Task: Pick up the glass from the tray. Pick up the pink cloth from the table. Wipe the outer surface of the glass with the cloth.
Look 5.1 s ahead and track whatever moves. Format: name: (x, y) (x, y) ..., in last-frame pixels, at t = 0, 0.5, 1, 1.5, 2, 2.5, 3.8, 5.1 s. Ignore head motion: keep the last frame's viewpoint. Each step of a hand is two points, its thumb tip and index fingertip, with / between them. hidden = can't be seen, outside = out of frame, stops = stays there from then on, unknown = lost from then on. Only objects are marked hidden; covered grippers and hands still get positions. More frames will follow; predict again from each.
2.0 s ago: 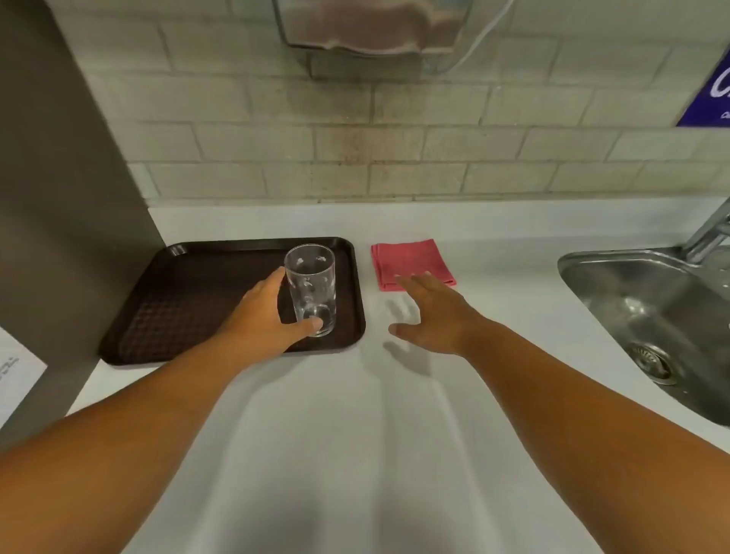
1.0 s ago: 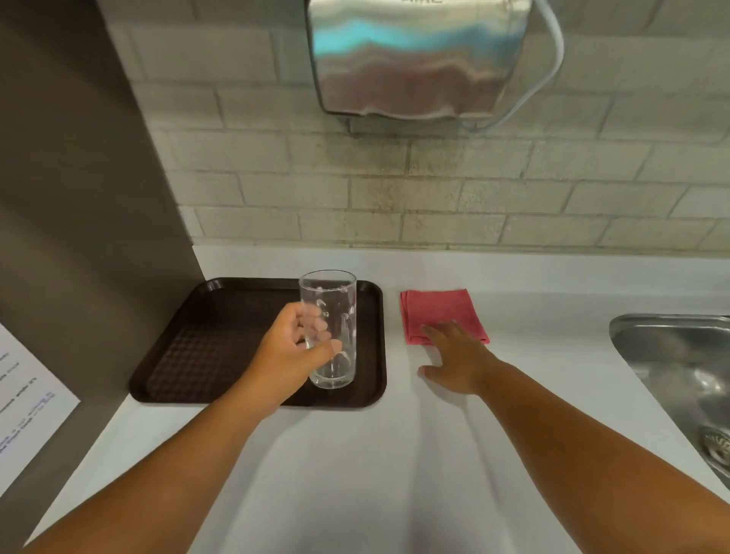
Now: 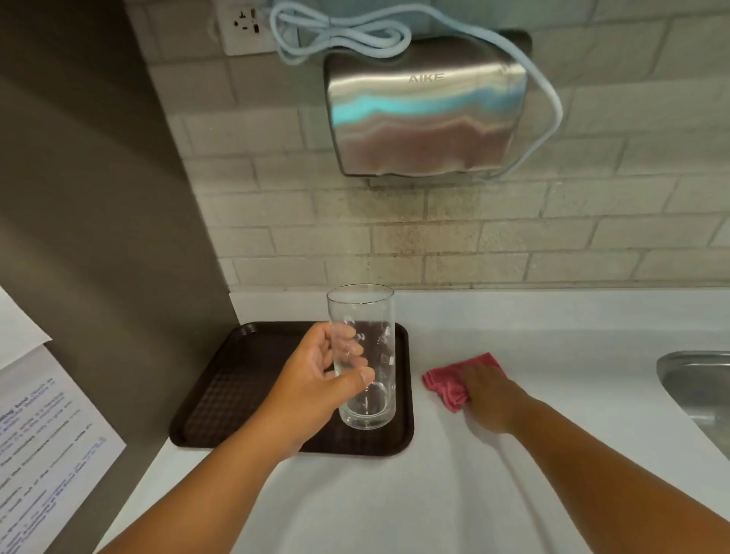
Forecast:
clear drinking glass: (364, 356) (365, 366) (365, 376) (379, 388) (438, 383) (430, 371) (414, 387) (401, 372)
pink cloth: (461, 379) (495, 413) (439, 424) (394, 445) (480, 424) (472, 450) (446, 414) (447, 400)
left hand: (368, 376)/(357, 338) (368, 380)/(359, 354) (371, 387)/(361, 353) (388, 397)/(376, 371) (452, 396)/(433, 369) (432, 371)/(430, 358) (413, 388)/(418, 377) (398, 369)/(412, 352)
right hand: (465, 395)/(451, 389) (523, 371)/(511, 372) (495, 391)/(432, 366) (358, 416)/(401, 345) (445, 355)/(497, 274) (456, 362)/(481, 286) (387, 345)/(420, 264) (479, 317)/(424, 307)

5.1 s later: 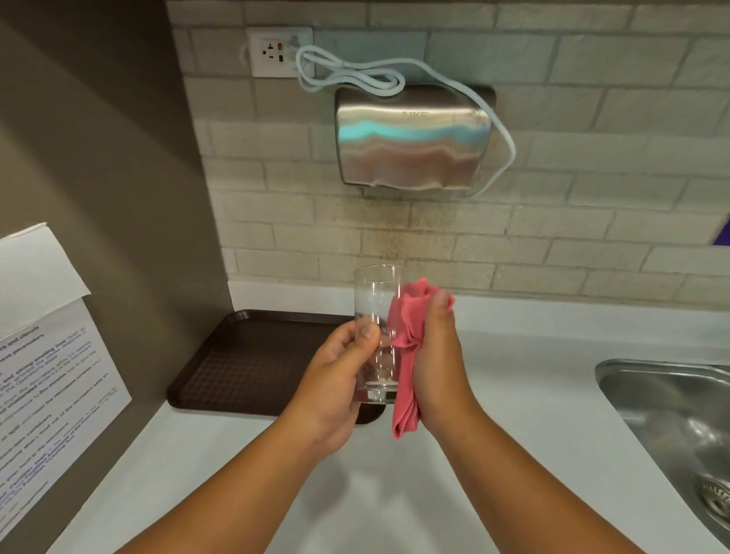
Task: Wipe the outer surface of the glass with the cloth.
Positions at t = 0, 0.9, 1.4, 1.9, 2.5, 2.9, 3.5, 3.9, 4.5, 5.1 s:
clear drinking glass: (379, 334) (382, 321) (396, 337) (386, 328) (381, 318) (400, 334) (381, 310) (399, 330) (385, 323) (382, 314)
pink cloth: (411, 352) (404, 346) (417, 314) (392, 353) (391, 357) (421, 303) (383, 356) (422, 310) (398, 349) (397, 351)
left hand: (376, 328)/(388, 323) (375, 317)/(381, 307) (381, 329)/(391, 314) (369, 309)/(388, 308) (372, 301)/(382, 304) (385, 313)/(397, 311) (371, 301)/(385, 296) (394, 309)/(405, 311) (382, 295)/(401, 299) (365, 290)/(392, 297)
right hand: (435, 286)/(400, 286) (407, 290)/(410, 266) (426, 249)/(414, 237) (363, 305)/(419, 255) (381, 291)/(409, 256) (422, 228)/(404, 234) (370, 294)/(421, 241) (439, 238)/(420, 232) (380, 278)/(412, 240) (380, 287)/(423, 239)

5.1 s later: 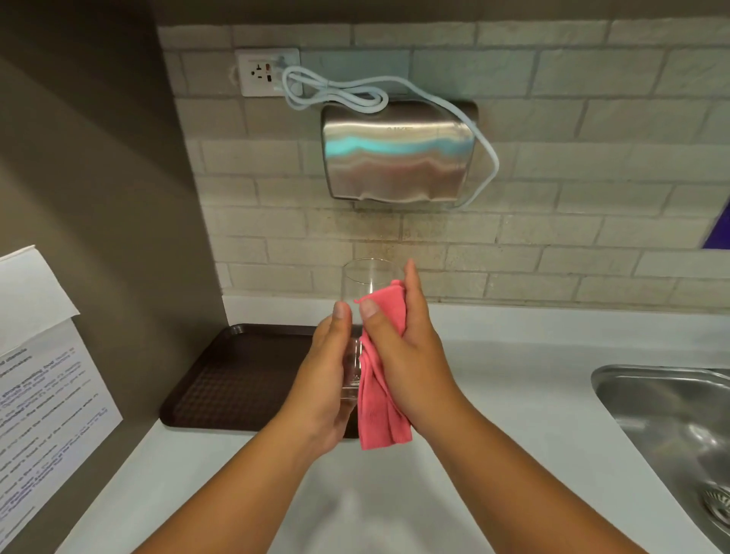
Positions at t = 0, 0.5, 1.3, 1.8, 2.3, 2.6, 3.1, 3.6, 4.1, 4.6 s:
clear drinking glass: (368, 328) (384, 341) (370, 330) (388, 343) (395, 355) (371, 318) (386, 340) (390, 346) (386, 330) (382, 339)
pink cloth: (382, 366) (409, 328) (392, 359) (401, 366) (415, 331) (381, 391) (406, 335) (407, 334) (412, 352) (413, 326)
left hand: (349, 304)/(379, 310) (357, 318)/(372, 307) (345, 299)/(377, 305) (374, 314)/(372, 296) (380, 330)/(379, 308) (350, 301)/(376, 298) (362, 317)/(395, 311) (364, 317)/(402, 326) (365, 303)/(393, 306) (351, 318)/(396, 320)
right hand: (362, 302)/(407, 252) (426, 251)/(412, 233) (396, 285)/(404, 269) (389, 289)/(427, 261) (425, 248)/(408, 281) (389, 309)/(406, 272) (416, 248)/(393, 247) (387, 251)/(401, 247) (403, 278)/(407, 260) (419, 247)/(398, 270)

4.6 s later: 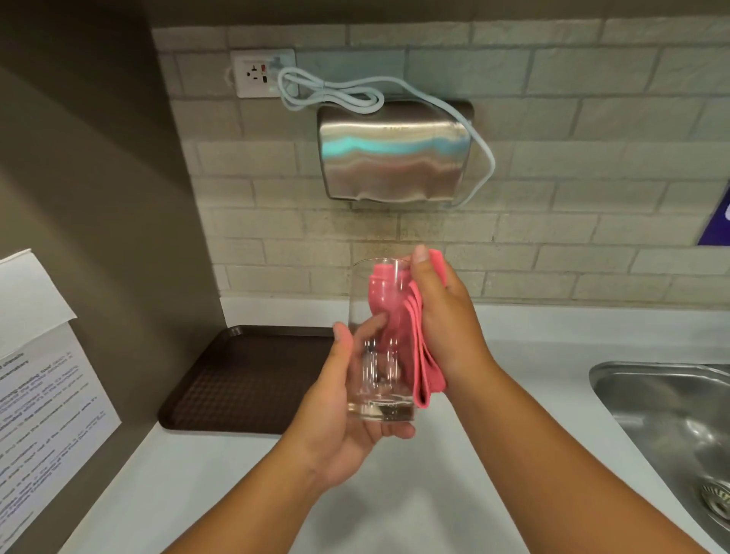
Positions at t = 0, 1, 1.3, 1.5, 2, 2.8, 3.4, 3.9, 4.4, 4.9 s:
clear drinking glass: (381, 339) (380, 319) (379, 324) (394, 343) (381, 323) (373, 325) (385, 341) (378, 333) (391, 362) (377, 347)
pink cloth: (412, 326) (411, 354) (380, 366) (418, 322) (385, 372) (384, 373) (402, 342) (385, 380) (406, 354) (381, 396)
left hand: (349, 319)/(395, 320) (358, 297)/(398, 300) (365, 305)/(398, 306) (385, 316)/(408, 328) (377, 311)/(396, 308) (350, 319)/(370, 307) (369, 329)/(399, 330) (353, 325)/(378, 314) (385, 345)/(405, 349) (361, 332)/(392, 327)
right hand: (417, 247)/(396, 270) (423, 274)/(405, 255) (381, 288)/(395, 239) (420, 238)/(414, 219) (389, 296)/(419, 251) (381, 295)/(402, 250) (402, 255)/(416, 221) (382, 297)/(406, 254) (409, 275)/(392, 298) (380, 317)/(393, 273)

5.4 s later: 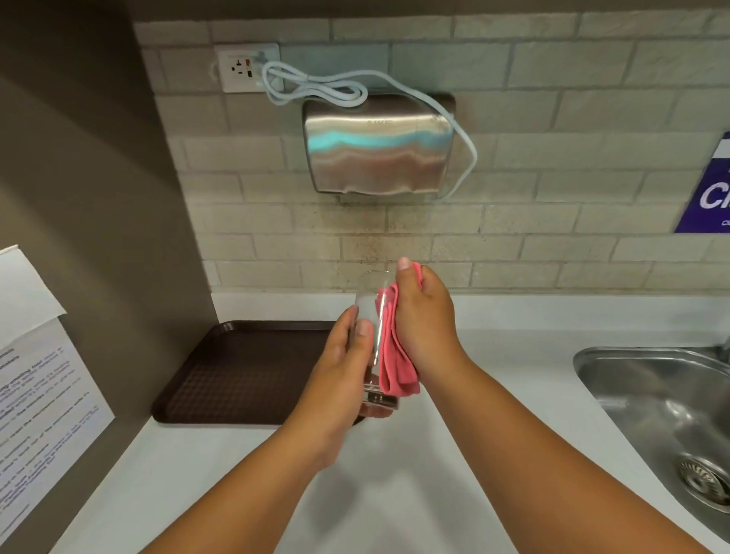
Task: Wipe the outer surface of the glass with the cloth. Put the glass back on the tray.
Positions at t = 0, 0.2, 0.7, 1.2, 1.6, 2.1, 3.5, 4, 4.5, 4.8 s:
clear drinking glass: (378, 339) (378, 332) (380, 343) (390, 353) (394, 349) (413, 349) (328, 369) stops
pink cloth: (397, 335) (398, 338) (405, 331) (419, 336) (418, 344) (430, 359) (428, 402) (435, 402) (424, 394) (421, 401)
left hand: (364, 320)/(361, 295) (357, 315)/(378, 304) (357, 321)/(388, 318) (409, 333)/(399, 314) (393, 326)/(379, 299) (389, 319)/(441, 322) (343, 386)/(317, 358) (357, 369)/(308, 329) (412, 378)/(412, 358) (414, 367)/(429, 328)
right hand: (404, 256)/(391, 290) (420, 262)/(394, 278) (395, 251)/(399, 258) (431, 261)/(407, 288) (431, 273)/(409, 277) (442, 321)/(415, 330) (436, 338)/(417, 358) (440, 337)/(421, 355) (437, 373)/(414, 344) (434, 377)/(426, 348)

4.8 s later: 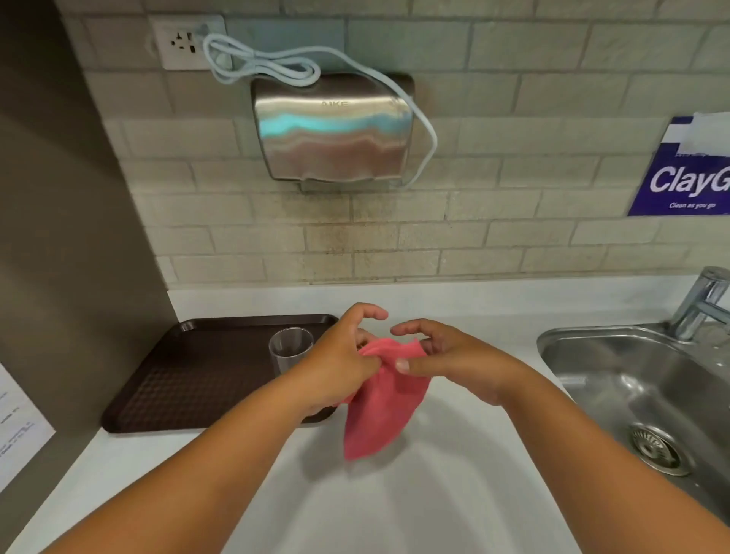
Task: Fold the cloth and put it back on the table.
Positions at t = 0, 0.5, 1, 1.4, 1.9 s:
pink cloth: (384, 394) (409, 361) (411, 315) (409, 341) (400, 346)
left hand: (378, 359)/(391, 319) (390, 330)/(395, 318) (374, 265)/(380, 272) (381, 300)/(382, 304) (366, 319)/(370, 319)
right hand: (396, 369)/(390, 339) (422, 316)/(413, 313) (443, 269)/(442, 286) (430, 303)/(432, 319) (411, 317)/(415, 326)

